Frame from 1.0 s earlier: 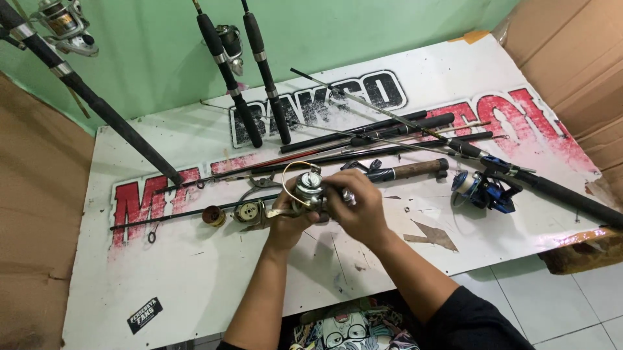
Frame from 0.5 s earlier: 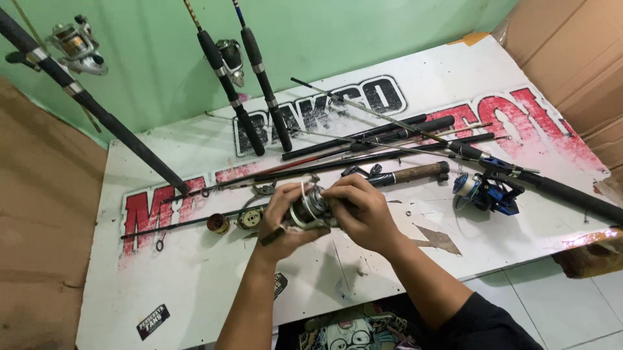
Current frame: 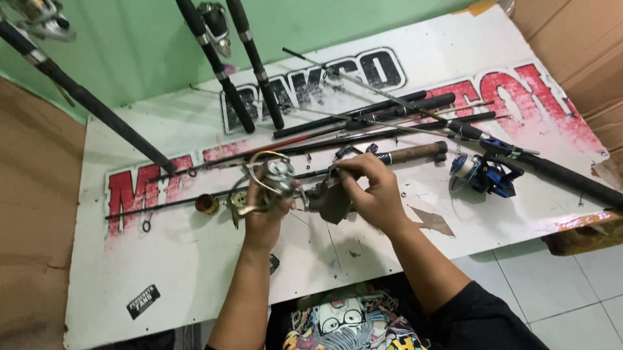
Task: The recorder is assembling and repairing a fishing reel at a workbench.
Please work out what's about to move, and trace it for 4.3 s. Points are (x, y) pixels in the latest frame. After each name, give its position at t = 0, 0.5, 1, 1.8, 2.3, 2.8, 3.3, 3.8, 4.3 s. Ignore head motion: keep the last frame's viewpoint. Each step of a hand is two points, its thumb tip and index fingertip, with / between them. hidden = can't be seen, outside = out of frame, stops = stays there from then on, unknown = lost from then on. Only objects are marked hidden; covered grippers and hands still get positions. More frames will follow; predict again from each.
silver spinning fishing reel: (274, 181) (310, 193) (305, 191) (302, 195) (299, 200) (301, 201) (300, 196) (300, 195) (305, 189)
left hand: (291, 200)/(272, 166) (277, 186)/(301, 182) (287, 199)/(288, 182) (291, 184)/(296, 175) (289, 186)/(295, 185) (290, 188)/(295, 184) (285, 187)/(292, 187) (287, 186)/(291, 185) (298, 164)/(303, 172)
right hand: (342, 174)/(335, 164) (296, 215)/(301, 158) (307, 203)/(310, 172) (322, 200)/(312, 187) (315, 205)/(313, 199) (321, 201)/(318, 193) (315, 192)/(319, 188) (318, 193)/(321, 189) (324, 188)/(326, 187)

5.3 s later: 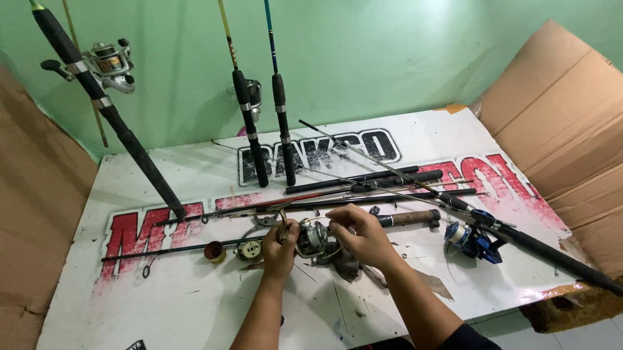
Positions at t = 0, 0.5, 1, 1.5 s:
left hand: (295, 225)/(298, 226) (282, 217)/(291, 221) (285, 219)/(295, 224) (290, 216)/(303, 224)
right hand: (331, 228)/(327, 216) (330, 231)/(325, 220) (327, 234)/(318, 228) (332, 233)/(326, 229)

